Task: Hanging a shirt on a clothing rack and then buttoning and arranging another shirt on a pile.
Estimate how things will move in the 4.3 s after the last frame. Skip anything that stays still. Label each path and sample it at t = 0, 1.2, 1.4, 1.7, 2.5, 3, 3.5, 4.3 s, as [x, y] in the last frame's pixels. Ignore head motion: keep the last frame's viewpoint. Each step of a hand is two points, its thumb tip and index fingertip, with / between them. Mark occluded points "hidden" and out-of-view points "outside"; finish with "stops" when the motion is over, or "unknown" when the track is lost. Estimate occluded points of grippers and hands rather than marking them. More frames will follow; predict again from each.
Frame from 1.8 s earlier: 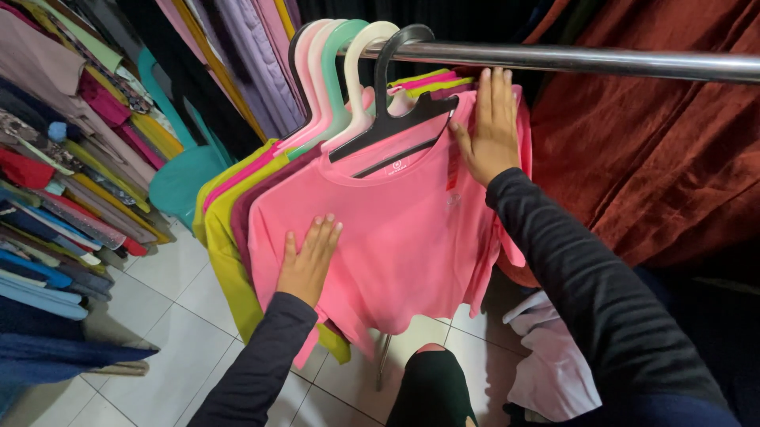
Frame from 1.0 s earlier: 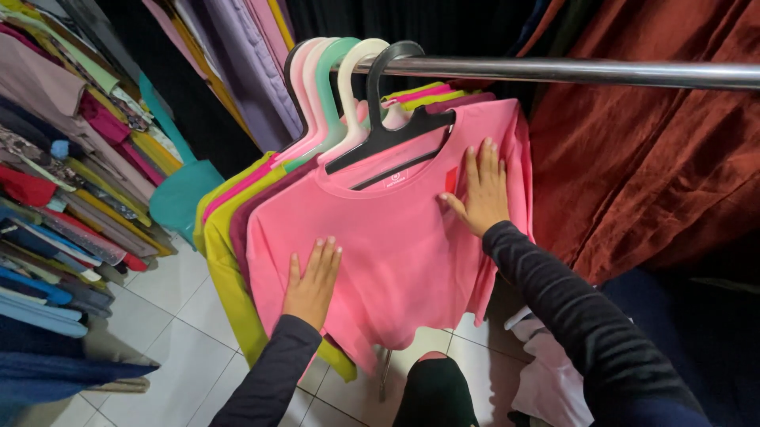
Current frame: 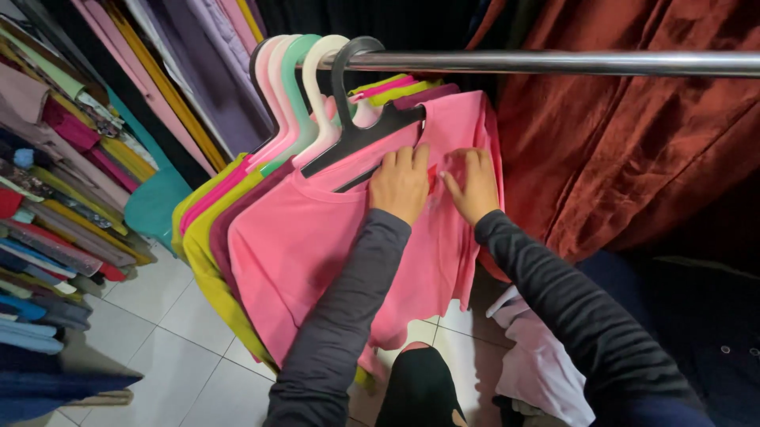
left hand: [423, 171]/[423, 143] [445, 121]/[467, 89] [435, 134]/[463, 87] [431, 127]/[464, 92] [437, 129]/[465, 101] [436, 126]/[465, 102] [436, 127]/[465, 104] [368, 179]/[376, 128]
right hand: [438, 173]/[452, 154] [433, 151]/[455, 108] [438, 152]/[453, 109] [435, 152]/[451, 111] [433, 166]/[450, 112] [432, 167]/[449, 112] [432, 163]/[450, 112] [432, 146]/[434, 89]

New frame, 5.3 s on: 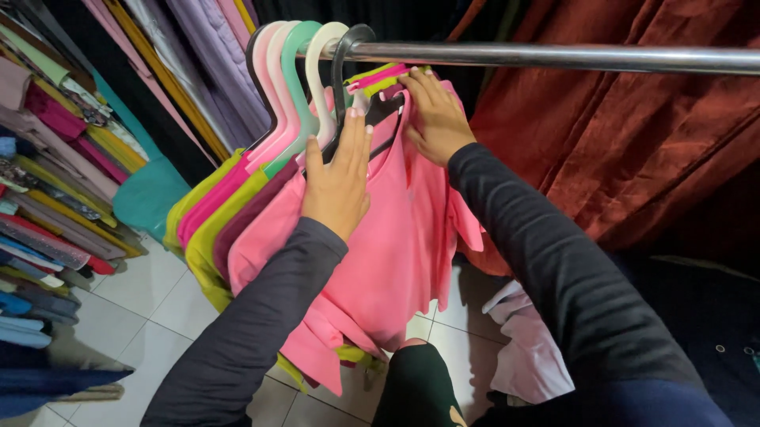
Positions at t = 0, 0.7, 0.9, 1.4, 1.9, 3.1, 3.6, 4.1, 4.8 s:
pink long-sleeved shirt on a black hanger: [370, 231] [366, 240] [369, 237] [366, 236] [362, 237] [364, 234] [335, 212] [352, 244] [352, 244]
bunch of lime, magenta and mauve shirts on hangers: [226, 202] [227, 212] [227, 216] [228, 219] [220, 222] [222, 215] [208, 191] hidden hidden
left hand: [361, 169]/[365, 123] [330, 182]/[338, 144] [328, 178]/[335, 143] [320, 175]/[327, 140] [312, 194]/[315, 146] [308, 188]/[319, 153] [376, 210]/[353, 161] [571, 293]/[598, 255] [642, 409]/[674, 359]
right hand: [412, 126]/[403, 78] [394, 128]/[378, 78] [382, 133]/[373, 77] [403, 114]/[369, 74] [360, 110]/[340, 94] [354, 138]/[376, 89] [404, 203]/[399, 162] [587, 299]/[597, 260] [662, 398]/[703, 383]

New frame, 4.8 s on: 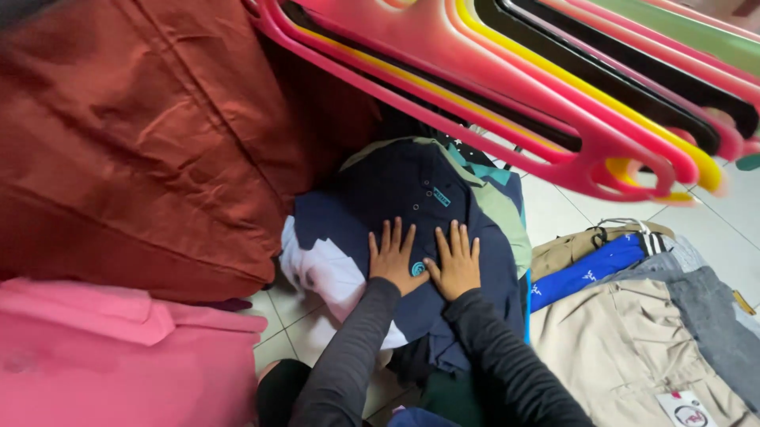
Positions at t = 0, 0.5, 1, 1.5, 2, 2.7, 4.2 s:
navy and white polo shirt: [404, 243] [404, 243] [412, 242] [417, 253] [442, 272] [413, 241] [432, 263]
left hand: [423, 275]/[414, 225] [421, 270]/[416, 221] [423, 222]/[411, 175] [402, 212]/[393, 197] [396, 249]/[394, 230] [364, 191]/[352, 159] [403, 268]/[403, 226]
right hand: [424, 260]/[436, 228] [422, 255]/[436, 226] [433, 256]/[446, 228] [487, 241]/[509, 216] [540, 237]/[539, 228] [494, 188]/[507, 167] [462, 275]/[466, 253]

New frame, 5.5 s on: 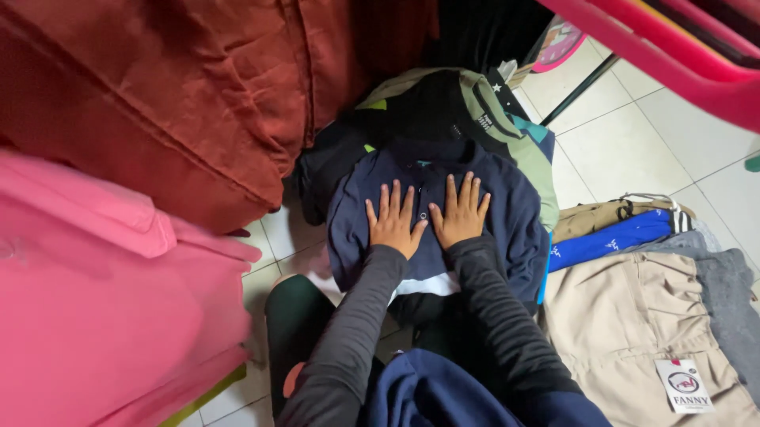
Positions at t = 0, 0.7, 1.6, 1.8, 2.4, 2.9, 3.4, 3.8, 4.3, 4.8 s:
left hand: [426, 221]/[412, 187] [419, 218]/[415, 216] [424, 219]/[420, 219] [423, 218]/[420, 217] [421, 216]/[418, 216] [422, 222]/[423, 198] [420, 223]/[416, 194] [422, 223]/[416, 195] [425, 221]/[424, 216] [423, 217]/[424, 213]
right hand: [428, 205]/[450, 175] [427, 220]/[428, 213] [428, 216]/[435, 215] [431, 218]/[433, 214] [435, 220]/[425, 213] [432, 214]/[441, 219] [437, 216]/[456, 190] [440, 216]/[464, 190] [431, 225]/[434, 223] [436, 221]/[433, 214]

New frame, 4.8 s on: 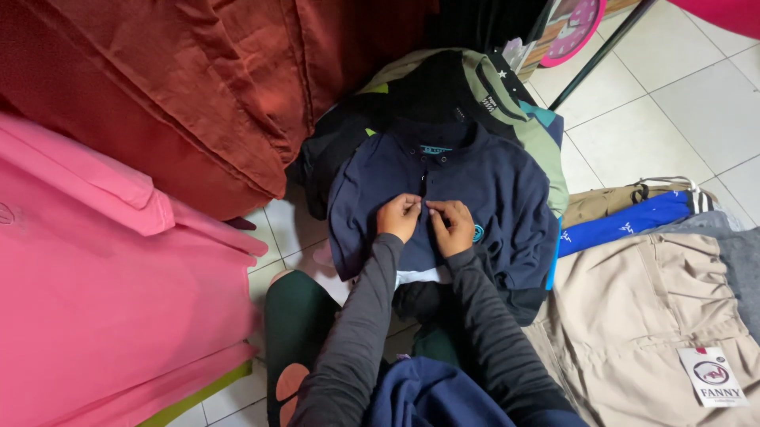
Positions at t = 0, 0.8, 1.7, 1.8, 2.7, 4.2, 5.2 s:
left hand: [419, 208]/[420, 204] [423, 208]/[420, 204] [426, 208]/[414, 204] [425, 207]/[414, 204] [420, 206]/[409, 208] [423, 188]/[424, 183] [424, 182]/[421, 180]
right hand: [430, 210]/[427, 204] [427, 213]/[430, 207] [426, 214]/[431, 210] [426, 215]/[432, 211] [425, 212]/[429, 207] [433, 192]/[430, 184] [431, 193]/[431, 182]

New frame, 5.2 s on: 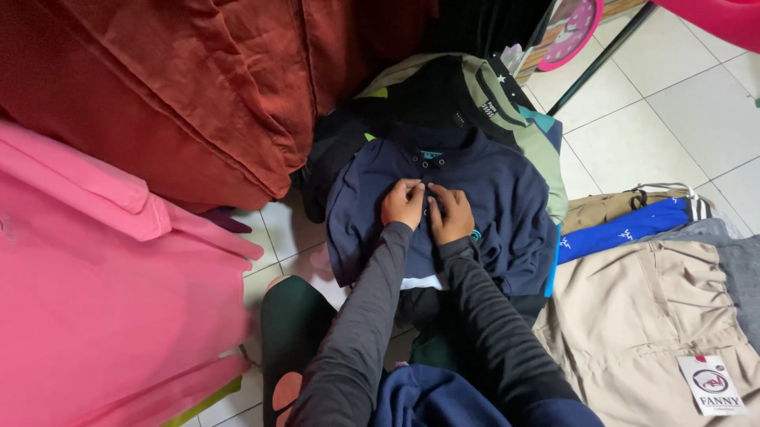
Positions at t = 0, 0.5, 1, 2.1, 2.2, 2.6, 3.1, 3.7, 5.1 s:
left hand: [423, 187]/[419, 184] [422, 188]/[420, 184] [416, 174]/[419, 161] [422, 170]/[422, 164] stops
right hand: [429, 199]/[430, 187] [429, 196]/[431, 187] [435, 182]/[435, 175] [431, 166]/[435, 159] [432, 168]/[436, 160] [430, 169]/[437, 161] [434, 164]/[448, 158] [429, 173]/[430, 164] [427, 168]/[430, 166]

